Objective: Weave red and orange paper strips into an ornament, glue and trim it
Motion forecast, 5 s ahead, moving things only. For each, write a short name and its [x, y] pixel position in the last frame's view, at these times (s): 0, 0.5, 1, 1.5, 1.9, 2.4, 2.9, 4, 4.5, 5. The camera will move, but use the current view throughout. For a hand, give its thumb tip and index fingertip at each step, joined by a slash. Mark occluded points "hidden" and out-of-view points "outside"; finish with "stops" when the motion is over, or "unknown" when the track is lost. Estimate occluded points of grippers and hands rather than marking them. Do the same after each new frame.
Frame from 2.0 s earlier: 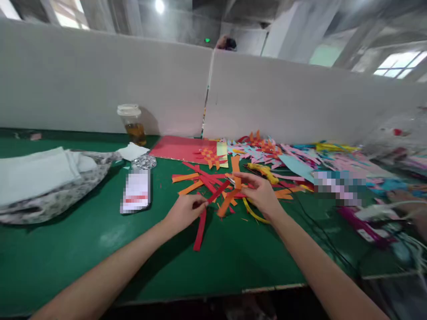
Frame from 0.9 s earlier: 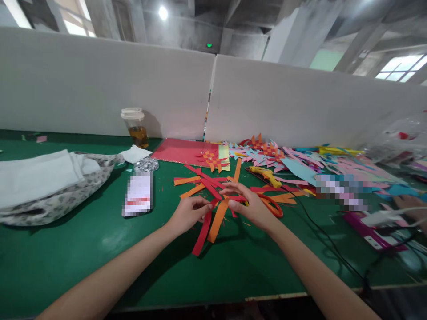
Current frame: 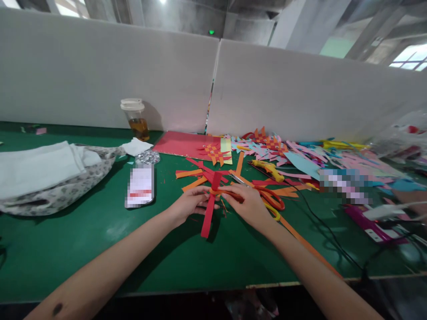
folded red paper strip: [211, 206] [213, 201] [213, 187] [186, 164] [178, 161] [170, 163] [210, 176] [224, 186] [209, 174] [208, 177]
folded orange paper strip: [224, 193] [224, 192] [228, 201] [211, 172] [207, 165] [189, 155] [228, 197] [232, 209] [225, 191] [224, 198]
folded orange paper strip: [194, 185] [194, 185] [194, 185] [194, 185] [194, 185] [193, 172] [251, 170] [239, 174] [251, 182] [251, 169]
left hand: [212, 195]/[214, 192] [210, 206]/[215, 188] [216, 200]/[210, 201] [200, 175]/[196, 179] [195, 170]/[185, 174] [188, 167]/[179, 169] [211, 190]/[209, 187] [215, 196]/[212, 196] [209, 188]/[206, 187] [210, 189]/[203, 186]
right hand: [226, 193]/[218, 190] [228, 193]/[220, 190] [223, 202]/[215, 202] [240, 186]/[241, 186] [216, 193]/[211, 189] [208, 179]/[199, 177] [251, 174]/[255, 167] [245, 176]/[246, 182] [250, 181]/[254, 182] [254, 172]/[256, 177]

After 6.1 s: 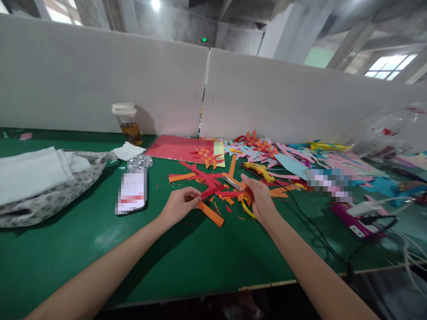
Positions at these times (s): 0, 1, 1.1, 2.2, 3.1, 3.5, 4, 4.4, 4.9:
folded red paper strip: [209, 192] [211, 192] [212, 191] [211, 193] [213, 195] [222, 195] [219, 187] [223, 189] [223, 190]
folded orange paper strip: [211, 214] [211, 214] [211, 215] [214, 216] [218, 224] [218, 227] [220, 217] [220, 217] [223, 221]
folded orange paper strip: [244, 192] [231, 195] [225, 198] [226, 201] [216, 207] [212, 211] [226, 203] [223, 210] [227, 217]
left hand: [202, 198]/[201, 198] [202, 198]/[201, 199] [202, 198]/[201, 199] [204, 199]/[204, 198] [210, 199]/[208, 198] [210, 199]/[208, 199] [209, 199]/[211, 191] [210, 199]/[210, 189] [212, 202]/[210, 194]
right hand: [242, 176]/[243, 190] [231, 187]/[229, 191] [230, 188]/[229, 190] [226, 194]/[227, 195] [221, 195]/[233, 188] [214, 203]/[224, 193] [221, 196]/[222, 194] [215, 202]/[220, 202] [213, 203]/[220, 204]

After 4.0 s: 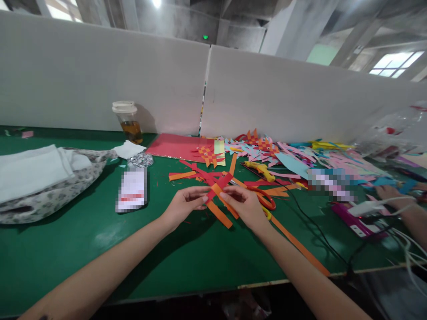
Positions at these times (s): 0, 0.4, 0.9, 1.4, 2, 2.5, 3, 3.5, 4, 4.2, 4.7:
folded red paper strip: [219, 186] [223, 188] [223, 189] [218, 187] [174, 160] [172, 164] [190, 164] [193, 169] [199, 173] [201, 175] [206, 182]
folded orange paper strip: [220, 215] [220, 216] [222, 219] [219, 212] [187, 173] [189, 168] [205, 187] [209, 190] [209, 197] [214, 200] [216, 204]
folded orange paper strip: [226, 202] [223, 209] [226, 216] [221, 207] [187, 168] [188, 162] [204, 180] [208, 183] [206, 188] [208, 190] [214, 195]
folded orange paper strip: [182, 176] [182, 176] [182, 176] [182, 176] [194, 167] [202, 172] [230, 164] [224, 174] [218, 177] [218, 178] [226, 182]
left hand: [209, 198]/[211, 189] [210, 198]/[210, 188] [212, 201]/[210, 193] [211, 199]/[209, 194] [179, 168]/[176, 168] [173, 164]/[170, 159] [189, 177]/[187, 163] [194, 179]/[191, 169] [197, 185]/[194, 170] [199, 186]/[198, 174] [203, 189]/[206, 182]
right hand: [221, 195]/[222, 193] [215, 200]/[220, 201] [213, 202]/[220, 202] [213, 192]/[216, 190] [194, 168]/[195, 171] [198, 168]/[198, 166] [231, 167]/[234, 168] [225, 173]/[228, 175] [219, 172]/[221, 175] [218, 173]/[221, 176] [222, 176]/[228, 180]

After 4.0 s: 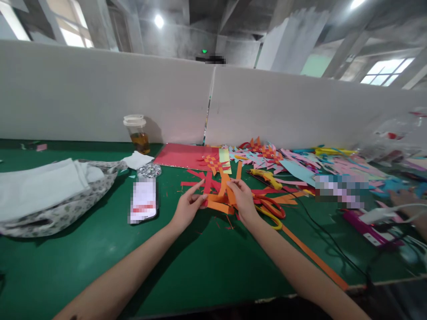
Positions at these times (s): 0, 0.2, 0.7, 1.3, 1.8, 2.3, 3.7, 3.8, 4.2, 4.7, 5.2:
folded red paper strip: [208, 183] [210, 185] [216, 192] [220, 197] [220, 199] [220, 202] [224, 197] [224, 197] [224, 196] [226, 198] [224, 190]
folded orange paper strip: [219, 207] [224, 210] [227, 214] [231, 225] [232, 227] [231, 224] [231, 228] [230, 227] [230, 227] [229, 228] [231, 219]
folded orange paper strip: [216, 198] [218, 200] [224, 205] [233, 215] [233, 217] [233, 215] [232, 219] [232, 220] [231, 218] [231, 219] [229, 212]
folded orange paper strip: [228, 187] [226, 188] [235, 192] [236, 194] [233, 196] [233, 201] [234, 210] [234, 211] [234, 211] [233, 212] [230, 207]
left hand: [208, 195]/[203, 181] [209, 196]/[207, 184] [213, 199]/[215, 192] [217, 205]/[220, 199] [217, 207]/[223, 201] [217, 206]/[220, 200] [218, 208]/[218, 193] [218, 208]/[218, 195] [218, 207]/[217, 203] [218, 207]/[217, 207] [219, 205]/[220, 205]
right hand: [228, 182]/[229, 185] [227, 182]/[229, 186] [231, 186]/[237, 190] [235, 188]/[238, 188] [231, 191]/[233, 190] [229, 197]/[231, 196] [226, 208]/[229, 202] [226, 207]/[228, 200] [226, 209]/[229, 203] [222, 204]/[225, 204] [222, 196]/[225, 202]

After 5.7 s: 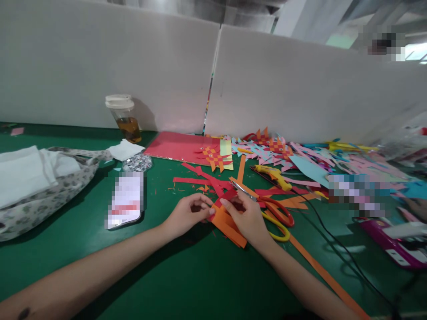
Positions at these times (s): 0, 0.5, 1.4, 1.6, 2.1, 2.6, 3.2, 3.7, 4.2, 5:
folded red paper strip: [226, 198] [223, 200] [214, 196] [210, 195] [209, 193] [210, 194] [208, 204] [198, 197] [201, 204] [201, 201]
folded orange paper strip: [229, 232] [230, 233] [226, 226] [226, 221] [227, 220] [230, 227] [228, 223] [235, 200] stops
folded orange paper strip: [231, 224] [231, 226] [226, 219] [226, 214] [226, 212] [226, 218] [228, 217] [233, 195] stops
folded orange paper strip: [232, 217] [232, 219] [227, 210] [229, 207] [229, 204] [228, 210] [231, 207] [220, 185] [227, 192] [220, 188]
left hand: [216, 210]/[212, 207] [217, 211]/[214, 205] [216, 207]/[210, 207] [214, 203]/[208, 206] [212, 201]/[210, 201] [215, 204]/[212, 205] [218, 212]/[212, 211] [212, 199]/[203, 199] [216, 206]/[205, 206] [214, 206]/[209, 194]
right hand: [223, 200]/[226, 202] [220, 204]/[222, 207] [220, 215]/[222, 207] [223, 211]/[229, 202] [233, 202]/[236, 188] [226, 209]/[225, 206] [232, 204]/[231, 195] [221, 201]/[227, 185] [223, 206]/[228, 195] [220, 213]/[223, 199]

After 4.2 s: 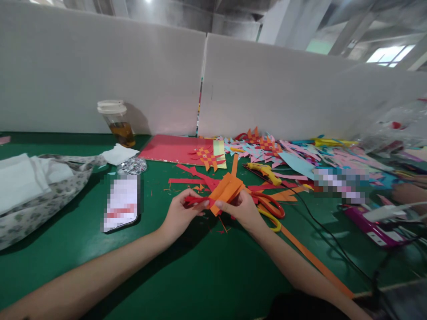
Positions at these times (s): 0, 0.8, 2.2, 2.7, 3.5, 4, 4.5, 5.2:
folded red paper strip: [195, 201] [196, 198] [195, 203] [197, 207] [195, 203] [195, 205] [199, 212] [196, 210]
folded orange paper strip: [225, 193] [225, 193] [221, 195] [216, 193] [214, 189] [214, 193] stops
folded orange paper strip: [220, 188] [213, 185] [217, 191] [210, 191] [208, 187] [207, 192] [206, 202] [203, 196]
left hand: [210, 202]/[200, 203] [208, 202]/[204, 192] [212, 209]/[205, 198] [215, 215]/[206, 201] [211, 208]/[203, 198] [212, 212]/[206, 204] [208, 210]/[203, 209] [209, 212]/[206, 211]
right hand: [217, 202]/[221, 191] [214, 208]/[217, 196] [216, 206]/[215, 203] [213, 206]/[215, 199] [218, 203]/[215, 200] [216, 209]/[212, 207] [215, 210]/[213, 209] [215, 210]/[215, 210]

